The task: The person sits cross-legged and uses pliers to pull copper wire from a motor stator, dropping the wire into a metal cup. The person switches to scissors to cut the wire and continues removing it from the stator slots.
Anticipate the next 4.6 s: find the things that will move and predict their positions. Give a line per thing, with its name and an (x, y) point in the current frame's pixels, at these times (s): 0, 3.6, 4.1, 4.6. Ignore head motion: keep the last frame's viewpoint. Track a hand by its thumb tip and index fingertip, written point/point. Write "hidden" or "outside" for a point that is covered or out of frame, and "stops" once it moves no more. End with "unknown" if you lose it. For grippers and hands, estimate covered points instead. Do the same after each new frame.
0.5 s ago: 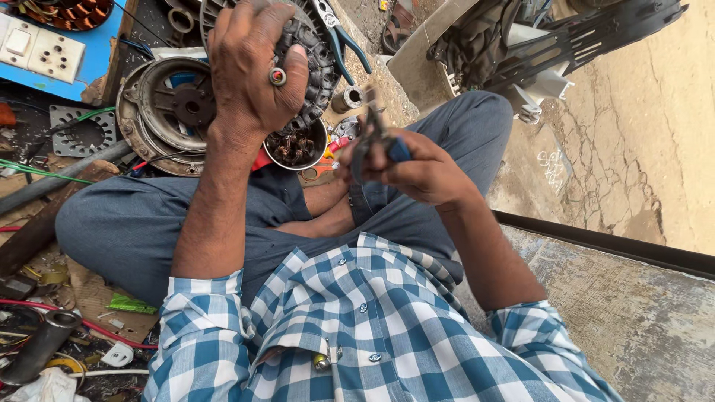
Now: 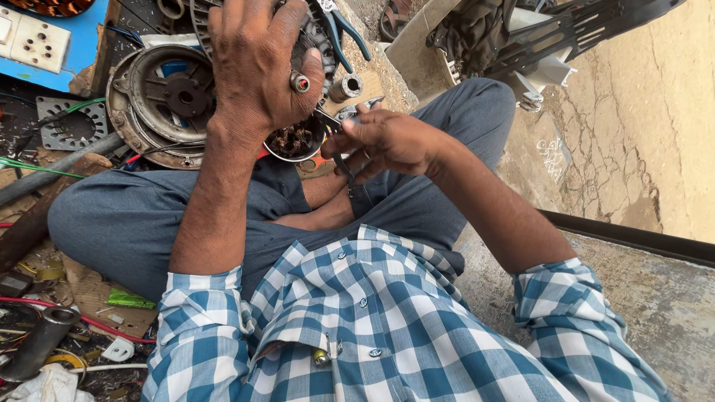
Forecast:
dark round motor stator with shaft: (293, 58) (276, 41) (294, 60) (274, 43)
pliers with one blue and one bare handle: (338, 136) (321, 90) (318, 115) (309, 105)
left hand: (306, 54)/(297, 8) (245, 30)/(227, 25) (278, 57)/(288, 5) (265, 39)/(258, 21)
right hand: (349, 121)/(332, 144) (312, 101)/(325, 116) (306, 143)/(307, 132) (308, 121)/(323, 111)

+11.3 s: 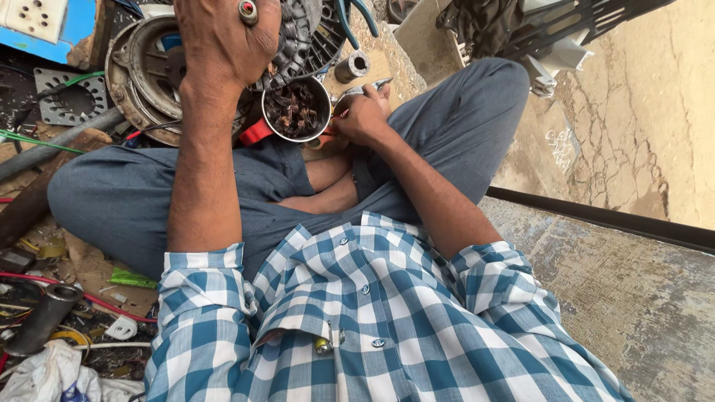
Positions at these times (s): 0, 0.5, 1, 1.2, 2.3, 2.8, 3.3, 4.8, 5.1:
dark round motor stator with shaft: hidden hidden (275, 33) (276, 30) (268, 30) (266, 30) (273, 27) (313, 43) (321, 50)
pliers with one blue and one bare handle: (341, 106) (334, 100) (343, 93) (376, 104) (443, 93) (438, 77) (350, 133) (339, 124) (335, 120)
right hand: (321, 117)/(331, 110) (310, 102)/(319, 94) (346, 107)/(353, 101) (375, 109)/(383, 104) (421, 91)/(415, 81) (430, 116)/(429, 76) (370, 165)/(362, 154) (348, 100)/(339, 113) (334, 110)/(317, 136)

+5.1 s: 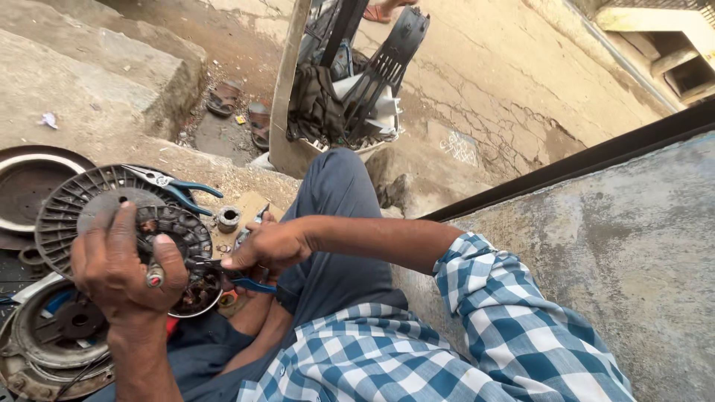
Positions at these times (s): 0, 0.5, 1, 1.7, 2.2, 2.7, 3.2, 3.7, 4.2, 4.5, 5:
dark round motor stator with shaft: (171, 243) (162, 244) (138, 242) (157, 239) (155, 242) (147, 242) (127, 240) (153, 237) stops
pliers with one blue and one bare handle: (229, 271) (228, 257) (232, 233) (219, 255) (225, 268) (222, 256) (231, 249) (220, 259) (215, 258) (217, 259) (209, 255)
left hand: (160, 239)/(131, 211) (152, 230)/(121, 207) (118, 232)/(85, 209) (149, 227)/(114, 202) (150, 233)/(121, 200) (133, 230)/(110, 202) (117, 232)/(80, 207) (155, 229)/(123, 200) (146, 228)/(112, 201) (143, 228)/(108, 202) (152, 227)/(117, 203)
right hand: (221, 267)/(224, 292) (219, 273)/(235, 261) (235, 255)/(242, 250) (222, 265)/(246, 267) (222, 280)/(224, 278) (217, 273)/(228, 262) (234, 271)/(252, 262) (218, 267)/(242, 265) (217, 265)/(229, 251) (220, 262)/(248, 259) (205, 260)/(238, 258)

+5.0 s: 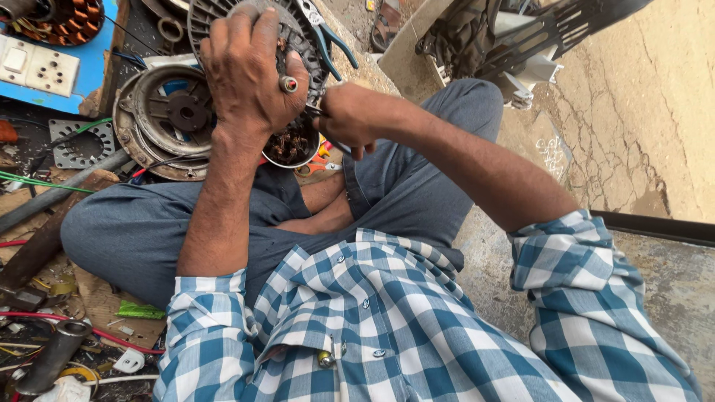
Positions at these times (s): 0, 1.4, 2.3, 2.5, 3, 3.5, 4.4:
dark round motor stator with shaft: (288, 69) (273, 62) (237, 55) (243, 56) (255, 60) (269, 63) (300, 70)
pliers with one blue and one bare handle: (320, 118) (348, 145) (352, 138) (374, 130) (362, 108) (334, 134) (331, 140)
left hand: (290, 60)/(270, 15) (216, 19)/outside (197, 17)/(245, 5) (197, 15)/outside (234, 24)/outside (277, 52)/(249, 3) (305, 70)/(280, 12)
right hand: (316, 121)/(340, 137) (340, 161)/(335, 161) (360, 176)/(337, 154) (373, 177)/(372, 159) (367, 139)/(351, 131) (342, 149)/(330, 153) (328, 149)/(317, 143)

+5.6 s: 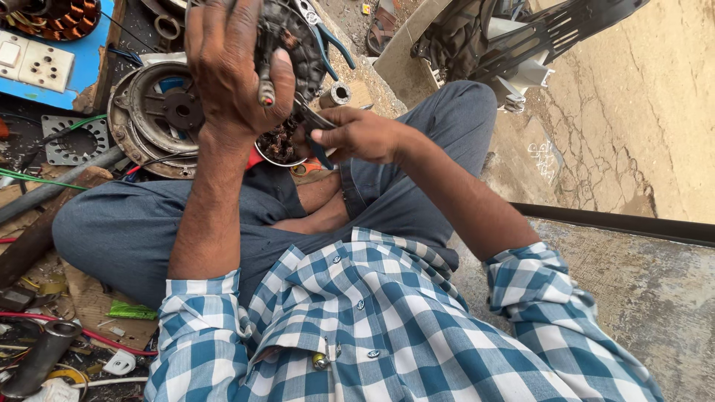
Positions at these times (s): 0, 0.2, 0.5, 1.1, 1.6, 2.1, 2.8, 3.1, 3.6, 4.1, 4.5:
dark round motor stator with shaft: (281, 60) (292, 68) (274, 61) (284, 61) (298, 70) (289, 68) (289, 67) (279, 60) (266, 58) (275, 58) (256, 58)
pliers with one blue and one bare handle: (313, 123) (318, 130) (304, 123) (309, 119) (324, 125) (318, 128) (325, 118) (309, 123) (305, 120) (308, 125) (349, 108)
left hand: (279, 57)/outside (289, 66)/outside (268, 56)/outside (280, 54)/outside (293, 69)/(275, 8) (293, 60)/(274, 2) (294, 63)/(278, 2) (275, 54)/outside (266, 50)/outside (275, 54)/(257, 3) (220, 38)/outside
right hand: (311, 136)/(304, 146) (297, 155)/(306, 152) (286, 139)/(303, 132) (319, 127)/(315, 138) (321, 131)/(314, 131) (299, 147)/(313, 132) (328, 123)/(318, 131) (304, 128)/(307, 140) (301, 134)/(313, 126) (310, 149)/(316, 139) (374, 138)/(351, 123)

